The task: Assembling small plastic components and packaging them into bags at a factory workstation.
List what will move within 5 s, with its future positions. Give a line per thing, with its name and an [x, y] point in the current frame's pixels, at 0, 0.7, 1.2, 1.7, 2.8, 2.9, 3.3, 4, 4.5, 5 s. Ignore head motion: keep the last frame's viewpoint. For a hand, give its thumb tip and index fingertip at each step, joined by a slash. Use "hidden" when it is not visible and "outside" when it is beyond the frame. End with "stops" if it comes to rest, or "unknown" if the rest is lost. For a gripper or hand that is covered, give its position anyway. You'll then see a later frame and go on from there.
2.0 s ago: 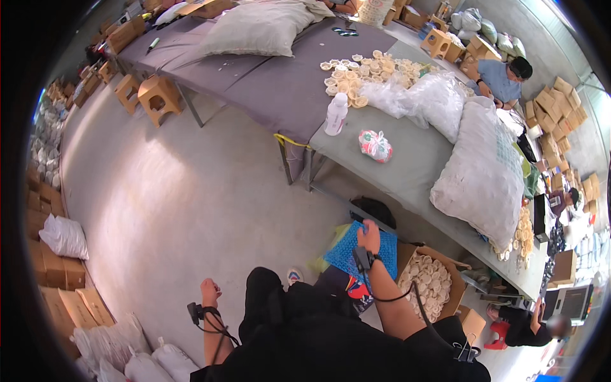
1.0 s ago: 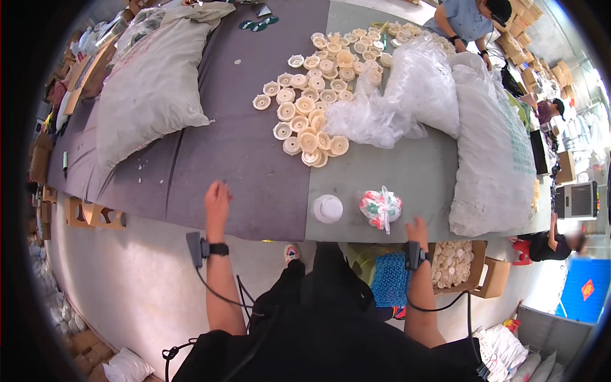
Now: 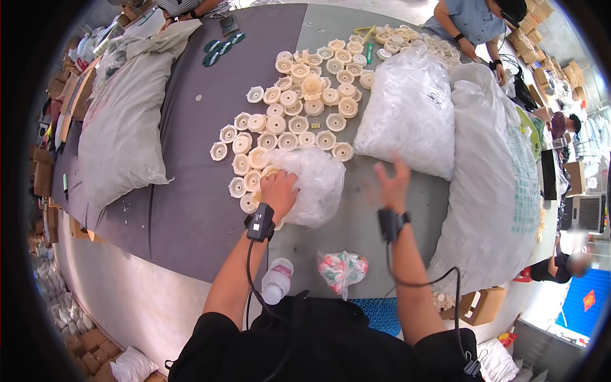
crumpled clear plastic bag: [307, 183] [335, 159] [336, 173] stops
left hand: [298, 192]/[297, 179] [341, 149]/[331, 128] [394, 147]/[398, 117] [337, 167]/[333, 104] [236, 340]/[234, 331] [241, 342]/[238, 333] [297, 379]/[299, 374] [389, 377]/[389, 373] [447, 346]/[444, 345] [488, 336]/[487, 332]
right hand: [378, 168]/[392, 155] [395, 141]/[423, 128] [395, 164]/[417, 139] [411, 167]/[426, 143] [353, 343]/[356, 340] [354, 346]/[357, 343] outside outside outside [481, 360]/[482, 358]

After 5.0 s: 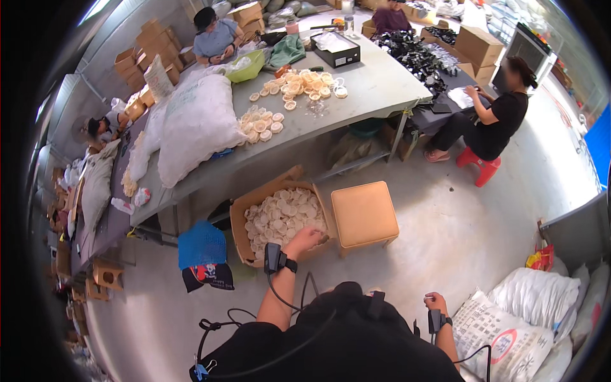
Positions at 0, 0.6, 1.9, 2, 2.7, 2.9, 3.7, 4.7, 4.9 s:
clear bag of small parts with yellow print: [243, 63] [243, 63] [243, 63] [243, 63] [243, 63] [243, 63] [242, 62] [247, 43] [251, 42]
left hand: [319, 234]/[320, 233] [348, 223]/[349, 225] [329, 167]/[330, 169] [329, 170]/[329, 172] [275, 137]/[273, 139] [270, 132]/[268, 133] [262, 133]/[260, 133] [248, 64]/[250, 66] [254, 60]/[252, 60]
right hand: [424, 300]/[426, 296] [459, 261]/[458, 266] [383, 98]/[381, 99] [378, 96]/[376, 97] [285, 69]/[282, 68] [259, 70]/[255, 65] [244, 54]/[245, 52] [249, 26]/[245, 30] [256, 24]/[252, 28]

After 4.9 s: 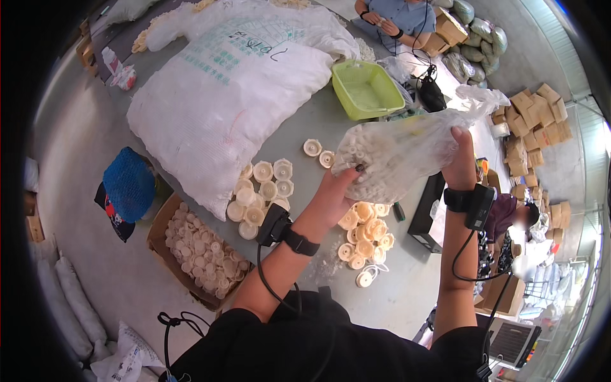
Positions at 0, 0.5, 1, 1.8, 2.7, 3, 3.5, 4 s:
clear bag of small parts with yellow print: [399, 150] [401, 178] [397, 186] [379, 208] [389, 225] [385, 237] [382, 236] [388, 240]
left hand: [356, 171]/[361, 154] [366, 201]/[370, 171] [357, 197]/[358, 183] [346, 204]/[347, 197] [354, 224]/[353, 206] [355, 232]/[352, 216] [349, 227]/[347, 212] [351, 232]/[348, 223]
right hand: [452, 129]/[439, 118] [462, 162]/[454, 138] [451, 181]/[441, 160] [423, 208]/[420, 196] [427, 237]/[427, 215] [421, 244]/[423, 226] [414, 244]/[413, 222] [422, 247]/[421, 228]

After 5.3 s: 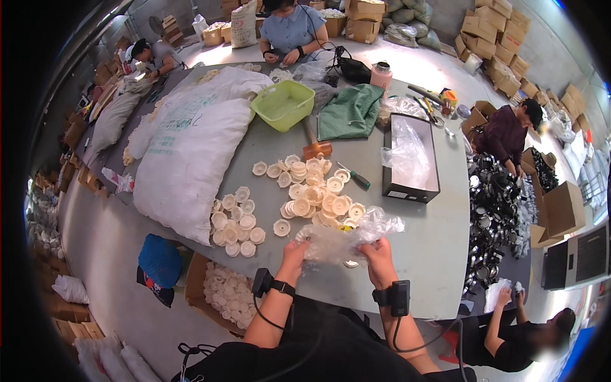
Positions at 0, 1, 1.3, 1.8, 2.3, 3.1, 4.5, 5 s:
clear bag of small parts with yellow print: [340, 241] [308, 220] [313, 221] [316, 215] [323, 218] [306, 220] stops
left hand: [307, 240]/[308, 237] [285, 229]/[284, 221] [304, 219]/[301, 202] [312, 218]/[307, 208] [311, 219]/[308, 217] [295, 216]/[295, 206] stops
right hand: [358, 248]/[359, 234] [321, 206]/[327, 200] [311, 214]/[315, 209] [315, 205]/[314, 202] [332, 196]/[330, 195] [349, 185]/[349, 180] [315, 218]/[315, 211] [322, 220]/[321, 212]

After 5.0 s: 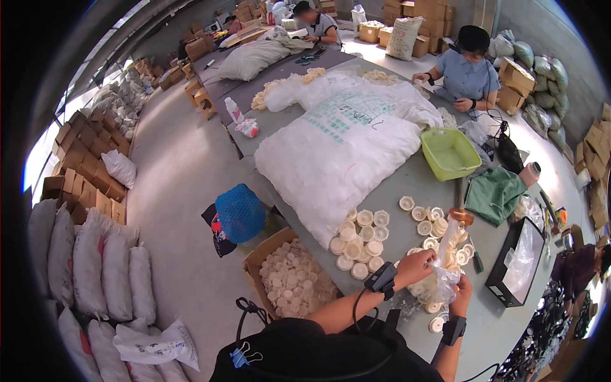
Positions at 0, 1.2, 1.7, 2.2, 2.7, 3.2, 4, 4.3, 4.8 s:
clear bag of small parts with yellow print: [435, 281] [431, 287] [439, 281] [437, 278] [441, 279] [444, 271] [423, 285] [421, 279] [427, 298]
left hand: [431, 269]/[433, 260] [434, 269]/[433, 268] [432, 266]/[430, 262] [430, 255]/[427, 248] [432, 253]/[433, 246] [424, 234]/[426, 232] [415, 256]/[420, 248] [411, 257]/[417, 250] [431, 280]/[442, 274]
right hand: [448, 284]/[451, 277] [447, 284]/[450, 278] [457, 285]/[462, 284] [467, 280]/[471, 281] [470, 278]/[470, 277] [481, 284]/[489, 283] [434, 279]/[433, 276] [427, 266]/[431, 262] [463, 169]/[464, 161]

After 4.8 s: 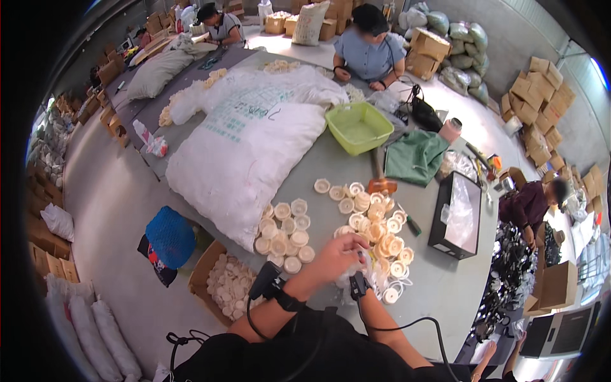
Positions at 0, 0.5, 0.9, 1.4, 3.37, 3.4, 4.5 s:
clear bag of small parts with yellow print: [363, 275] [365, 268] [364, 274] [348, 262] [371, 248] [371, 247] [391, 249]
handful of small white plastic parts: hidden hidden hidden hidden [372, 258] [372, 258] [366, 299]
left hand: [358, 257]/[369, 248] [431, 323]/[442, 320] [425, 345]/[436, 344] [410, 298]/[420, 296] [388, 214]/[395, 207] [386, 210]/[394, 203] [438, 173]/[443, 167]
right hand: [368, 136]/[369, 129] [382, 141]/[380, 133] [375, 164]/[370, 155] [359, 237]/[353, 229] [386, 247]/[379, 240] [387, 247]/[380, 241] [379, 281]/[366, 282]

